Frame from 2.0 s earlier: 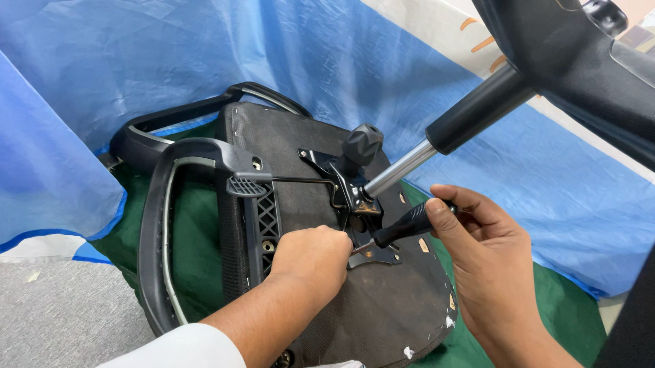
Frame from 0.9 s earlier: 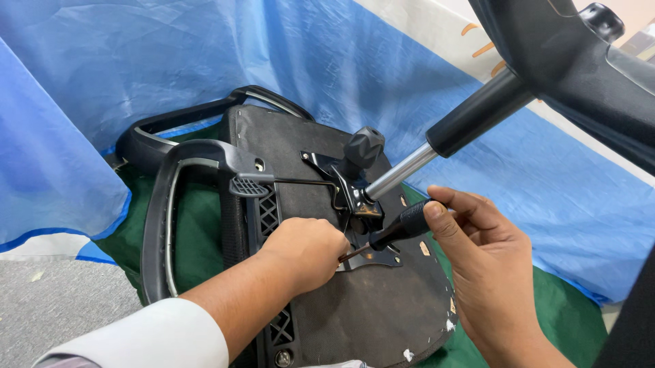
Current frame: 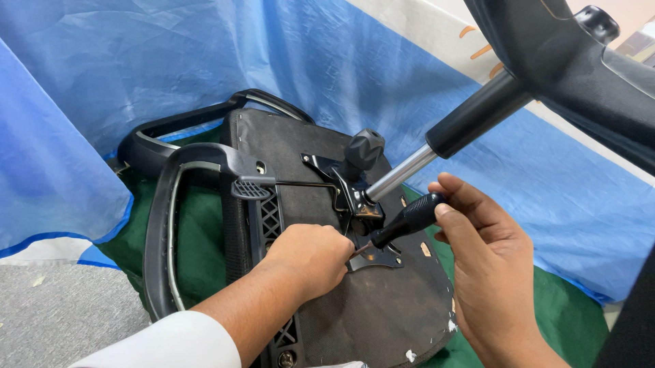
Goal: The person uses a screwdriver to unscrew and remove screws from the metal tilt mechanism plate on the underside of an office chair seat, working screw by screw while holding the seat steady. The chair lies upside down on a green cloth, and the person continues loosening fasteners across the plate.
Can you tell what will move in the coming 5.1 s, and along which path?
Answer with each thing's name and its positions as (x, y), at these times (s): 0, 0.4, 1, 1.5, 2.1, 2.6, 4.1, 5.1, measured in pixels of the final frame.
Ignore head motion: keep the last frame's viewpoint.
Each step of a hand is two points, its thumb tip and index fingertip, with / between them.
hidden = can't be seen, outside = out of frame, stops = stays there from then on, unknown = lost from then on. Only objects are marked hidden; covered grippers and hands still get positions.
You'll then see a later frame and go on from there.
left hand: (339, 268)/(336, 266) (337, 268)/(333, 267) (334, 263)/(332, 265) (332, 264)/(336, 263) (343, 265)/(339, 260) (332, 264)/(337, 261) (346, 265)/(342, 257) (332, 251)/(339, 253)
right hand: (445, 212)/(441, 184) (439, 212)/(438, 192) (437, 213)/(439, 191) (438, 209)/(442, 183) (448, 207)/(446, 183) (458, 207)/(449, 182) (449, 203)/(446, 183) (445, 198)/(446, 180)

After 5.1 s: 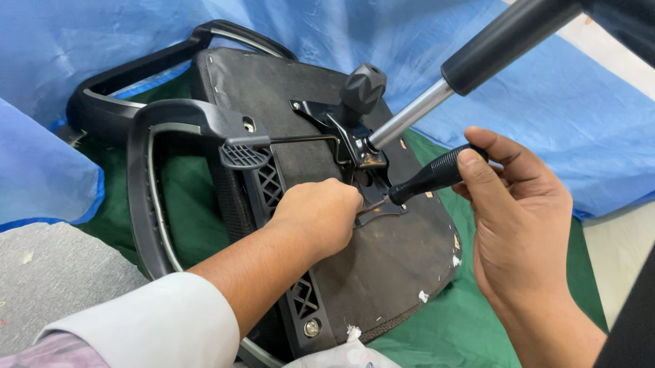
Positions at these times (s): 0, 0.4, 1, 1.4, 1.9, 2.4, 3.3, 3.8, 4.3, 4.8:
black-handled screwdriver: (424, 181) (419, 180) (423, 183) (423, 182) (424, 181) (426, 182) (426, 187) (423, 188) (416, 192) (415, 194)
left hand: (339, 219)/(345, 220) (333, 215)/(339, 215) (331, 218)/(335, 220) (332, 222)/(338, 222) (333, 221)/(337, 222) (332, 224)/(338, 225) (341, 228)/(360, 224) (342, 231)/(352, 229) (350, 238)/(361, 224) (347, 240)/(356, 228)
right hand: (470, 158)/(469, 137) (482, 163)/(472, 132) (471, 165)/(478, 138) (473, 161)/(476, 137) (483, 166)/(483, 133) (483, 165)/(484, 133) (478, 165)/(468, 136) (462, 163)/(464, 131) (447, 166)/(445, 144) (455, 161)/(449, 142)

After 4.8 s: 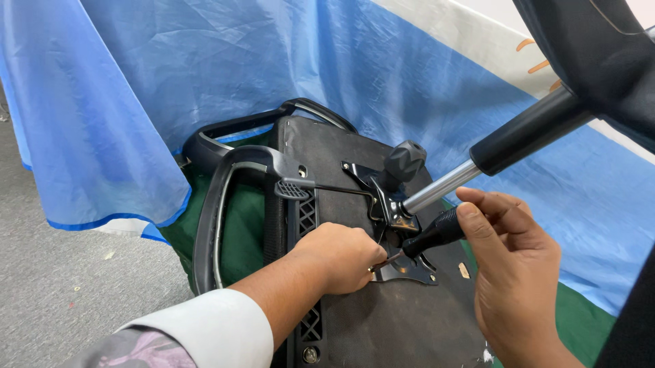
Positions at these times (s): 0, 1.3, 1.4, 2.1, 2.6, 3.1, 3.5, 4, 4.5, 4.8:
black-handled screwdriver: (429, 238) (426, 238) (427, 236) (430, 232) (430, 237) (433, 239) (435, 234) (438, 233) (442, 235) (443, 234)
left hand: (365, 276)/(378, 268) (365, 275)/(367, 271) (367, 277)/(366, 272) (370, 279)/(371, 271) (368, 276)/(372, 271) (376, 281)/(374, 274) (376, 276)/(363, 279) (368, 282)/(365, 278) (366, 277)/(366, 275) (370, 273)/(369, 273)
right hand: (467, 213)/(464, 195) (455, 211)/(458, 196) (462, 214)/(463, 191) (468, 212)/(470, 182) (465, 214)/(463, 194) (467, 216)/(465, 197) (474, 213)/(476, 188) (481, 208)/(473, 194) (498, 213)/(478, 201) (498, 216)/(485, 197)

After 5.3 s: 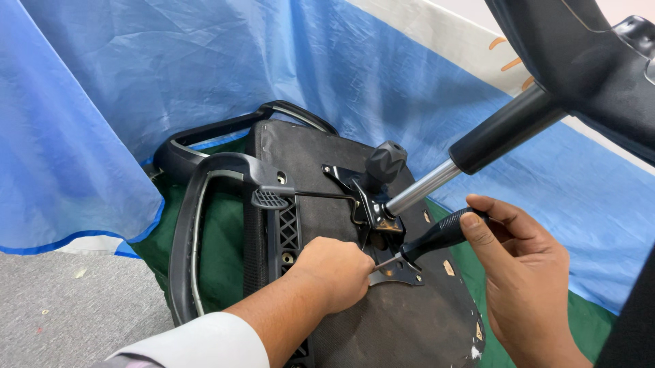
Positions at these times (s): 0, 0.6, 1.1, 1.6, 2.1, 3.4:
left hand: (362, 278)/(357, 279) (357, 285)/(360, 276) (368, 291)/(364, 276) stops
right hand: (471, 223)/(471, 204) (482, 219)/(461, 197) (484, 218)/(463, 196) (481, 216)/(461, 193) (484, 216)/(467, 193) (481, 219)/(462, 197)

